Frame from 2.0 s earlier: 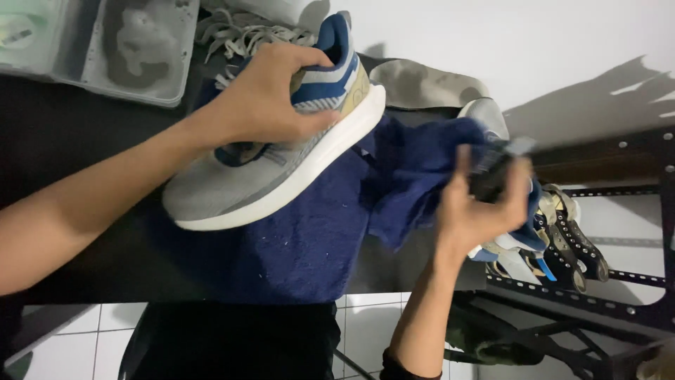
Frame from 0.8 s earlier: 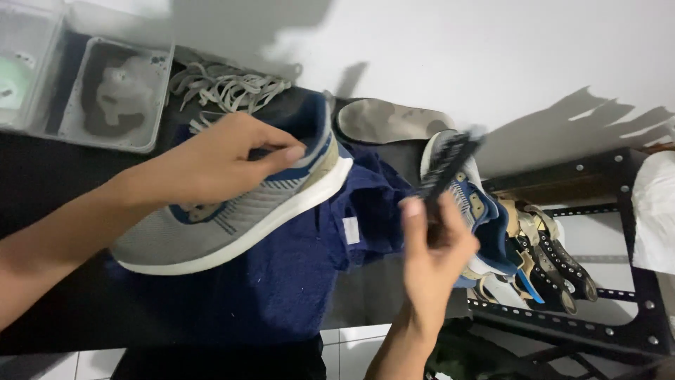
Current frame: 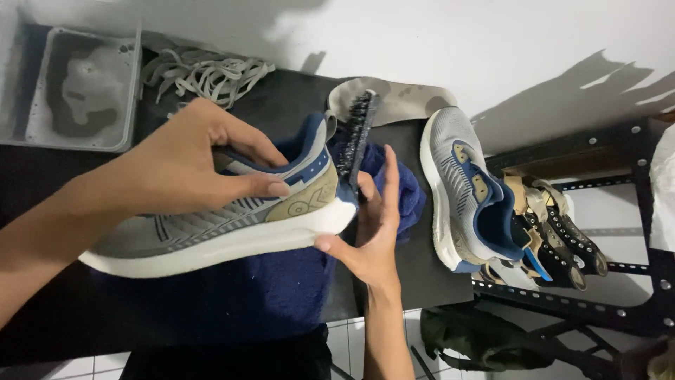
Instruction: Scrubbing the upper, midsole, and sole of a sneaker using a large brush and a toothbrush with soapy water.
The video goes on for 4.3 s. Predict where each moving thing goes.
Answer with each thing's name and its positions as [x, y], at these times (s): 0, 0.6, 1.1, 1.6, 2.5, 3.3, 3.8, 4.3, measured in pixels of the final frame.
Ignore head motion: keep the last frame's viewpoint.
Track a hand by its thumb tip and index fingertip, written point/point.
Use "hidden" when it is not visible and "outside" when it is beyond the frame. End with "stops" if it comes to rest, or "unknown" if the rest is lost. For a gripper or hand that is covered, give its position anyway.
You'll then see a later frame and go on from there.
gray and blue sneaker: [230, 213] [239, 208] [238, 199] [235, 189] [227, 189] [222, 204] [219, 191] [230, 189]
large black brush: [355, 148] [361, 146] [362, 145] [373, 151] [361, 153] [375, 96] outside outside
left hand: [289, 189]/[296, 179] [289, 185]/[293, 166] [287, 165]/[297, 143] [270, 214]/[299, 137] [276, 236]/[290, 134] [282, 220]/[292, 163] [285, 221]/[297, 172] [302, 235]/[292, 230]
right hand: [321, 234]/[392, 149] [337, 223]/[388, 157] [337, 214]/[380, 155] [365, 190]/[385, 157] [326, 210]/[368, 160] [354, 145]/[354, 125] outside outside

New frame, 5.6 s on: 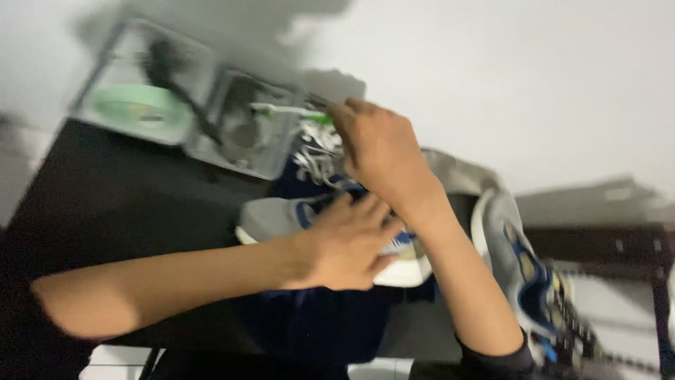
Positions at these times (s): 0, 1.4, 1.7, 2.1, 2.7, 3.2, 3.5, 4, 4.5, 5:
gray and blue sneaker: [332, 234] [358, 237] [357, 238] [367, 223] [364, 215] [365, 211] [363, 209] [365, 215] [364, 219] [359, 200]
white and green toothbrush: [304, 113] [456, 279] [450, 283] [449, 265] [459, 248] [427, 262] [436, 260] [430, 264] [446, 244] [444, 248]
left hand: [390, 258]/[407, 215] [397, 255]/[394, 215] [397, 254]/[394, 215] [403, 228]/[391, 195] [402, 214]/[386, 182] [399, 209]/[382, 178] [397, 208]/[381, 173] [396, 220]/[386, 181] [397, 224]/[388, 183] [391, 199]/[377, 161]
right hand: [343, 130]/[334, 131] [445, 280]/[449, 279] [439, 280]/[443, 283] [436, 264]/[444, 267] [447, 244]/[453, 249] [423, 255]/[428, 257] [428, 252]/[432, 259] [427, 256]/[431, 259] [453, 247]/[445, 244] [452, 261]/[455, 243]

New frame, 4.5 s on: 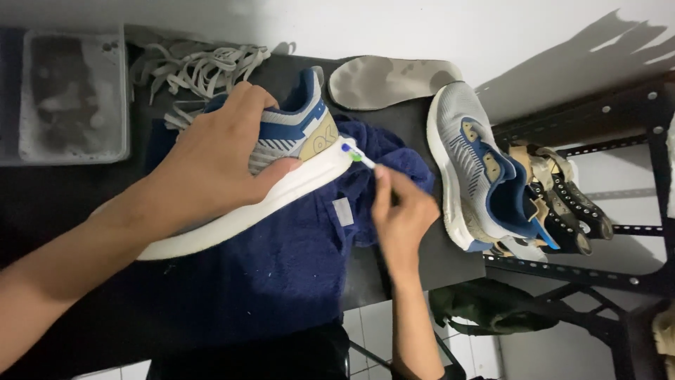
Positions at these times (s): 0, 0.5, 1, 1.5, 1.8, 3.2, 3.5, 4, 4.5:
gray and blue sneaker: [251, 169] [241, 147] [237, 140] [242, 143] [242, 145] [220, 169] [223, 171] [231, 161] [243, 166]
white and green toothbrush: [376, 168] [375, 173] [366, 169] [372, 162] [358, 172] [318, 216] [302, 232] [307, 229] [363, 144]
left hand: [294, 163]/[272, 114] [278, 133]/[253, 88] [276, 131]/[252, 83] [279, 134]/[254, 85] [279, 134]/[255, 84] [270, 145]/[264, 101] [273, 139]/[258, 100] [273, 123]/[263, 83] [285, 139]/[273, 104]
right hand: [382, 170]/[378, 168] [388, 186]/[386, 163] [371, 184]/[371, 157] [372, 184]/[376, 156] [366, 183]/[365, 160] [323, 239]/[312, 220] [315, 245]/[303, 221] [284, 243]/[316, 228] [341, 127]/[379, 147]

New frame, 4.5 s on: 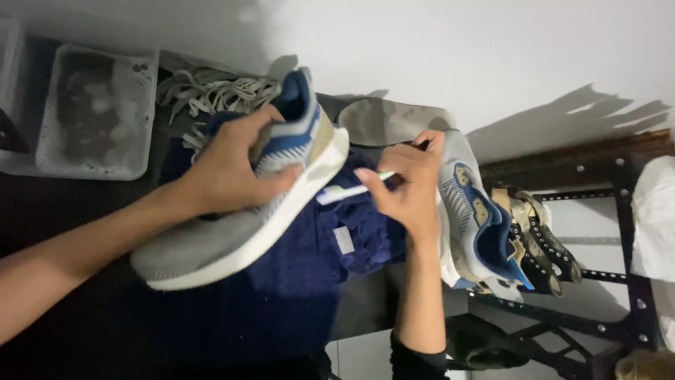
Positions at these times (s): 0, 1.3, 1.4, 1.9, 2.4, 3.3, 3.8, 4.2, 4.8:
gray and blue sneaker: [258, 195] [250, 179] [249, 180] [254, 187] [251, 180] [254, 195] [251, 194] [252, 193] [243, 164]
white and green toothbrush: [371, 184] [356, 172] [347, 175] [372, 168] [345, 187] [338, 200] [362, 191] [311, 232] [300, 236]
left hand: [302, 174]/[293, 140] [295, 157]/[286, 128] [294, 158]/[286, 128] [303, 171]/[290, 144] [293, 156]/[288, 131] [298, 174]/[296, 146] [299, 172]/[297, 145] [297, 168]/[293, 142] [286, 127]/[264, 105]
right hand: [354, 167]/[384, 187] [348, 181]/[342, 175] [323, 181]/[341, 181] [336, 175]/[358, 179] [310, 203]/[336, 196] [293, 221]/[330, 208] [307, 209]/[352, 205] [259, 272]/[312, 241] [239, 270]/[301, 247]

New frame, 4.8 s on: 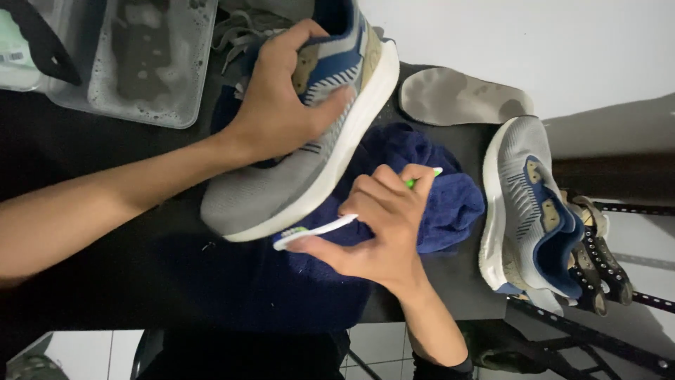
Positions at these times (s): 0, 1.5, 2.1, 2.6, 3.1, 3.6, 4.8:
white and green toothbrush: [354, 215] [350, 231] [391, 197] [405, 176] [394, 190] [371, 202] [365, 193]
left hand: [354, 88]/[334, 60] [343, 80]/[317, 64] [346, 82]/[321, 63] [349, 79]/[322, 65] [347, 79]/[321, 62] [352, 84]/[325, 62] [344, 74]/[317, 47]
right hand: [285, 242]/[353, 227] [278, 238]/[348, 251] [332, 211]/[387, 218] [341, 202]/[393, 198] [330, 216]/[385, 213] [320, 226]/[365, 216] [331, 198]/[370, 212]

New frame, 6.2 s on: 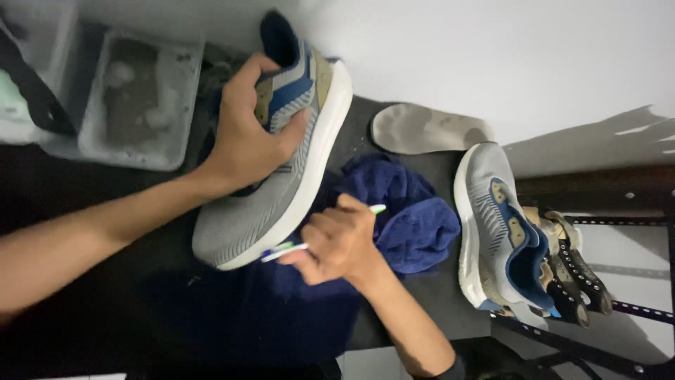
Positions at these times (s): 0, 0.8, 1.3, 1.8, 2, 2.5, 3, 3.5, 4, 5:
white and green toothbrush: [320, 239] [359, 192] [352, 195] [347, 202] [338, 210] [368, 161] [369, 164] [362, 166] [425, 164] hidden
dark blue towel: [306, 280] [306, 280] [306, 280] [306, 280] [306, 280] [306, 280] [306, 280] [306, 280] [306, 280] [330, 243]
left hand: [309, 106]/[286, 80] [307, 110]/[288, 79] [307, 109]/[288, 83] [308, 107]/[293, 80] [308, 109]/[292, 80] [307, 106]/[292, 81] [310, 108]/[292, 81] [307, 108]/[293, 81] [310, 109]/[291, 78] [317, 117]/[299, 100]
right hand: [286, 252]/[327, 247] [315, 193]/[349, 210] [303, 206]/[339, 206] [297, 218]/[341, 224] [298, 221]/[339, 219] [328, 166]/[357, 184] [327, 169]/[357, 185] [334, 156]/[355, 177] [369, 152]/[400, 161] [346, 148]/[335, 133]

